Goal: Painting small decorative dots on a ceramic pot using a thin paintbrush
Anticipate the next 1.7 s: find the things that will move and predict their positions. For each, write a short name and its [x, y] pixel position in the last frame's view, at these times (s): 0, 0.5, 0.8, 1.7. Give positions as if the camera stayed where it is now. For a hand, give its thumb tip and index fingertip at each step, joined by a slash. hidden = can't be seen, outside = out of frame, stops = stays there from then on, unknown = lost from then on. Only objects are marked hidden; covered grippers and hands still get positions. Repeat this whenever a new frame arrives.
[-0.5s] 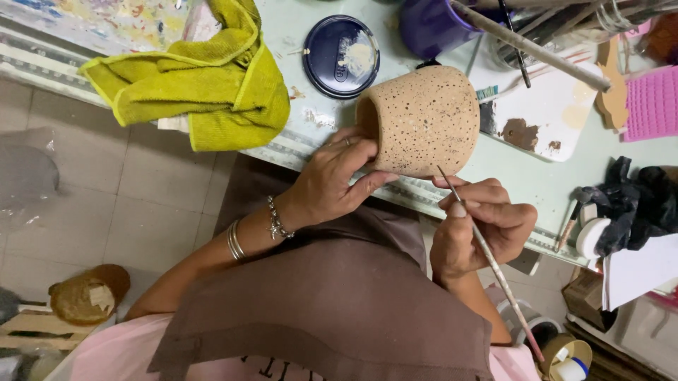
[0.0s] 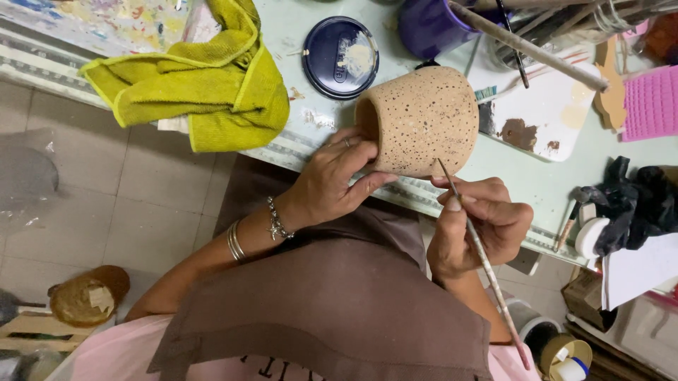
thin paintbrush with pink-tipped handle: [485, 262] [486, 265] [469, 270] [474, 274]
right hand: [453, 196]/[467, 206] [454, 201]/[469, 211] [435, 206]/[451, 216] [443, 206]/[456, 219]

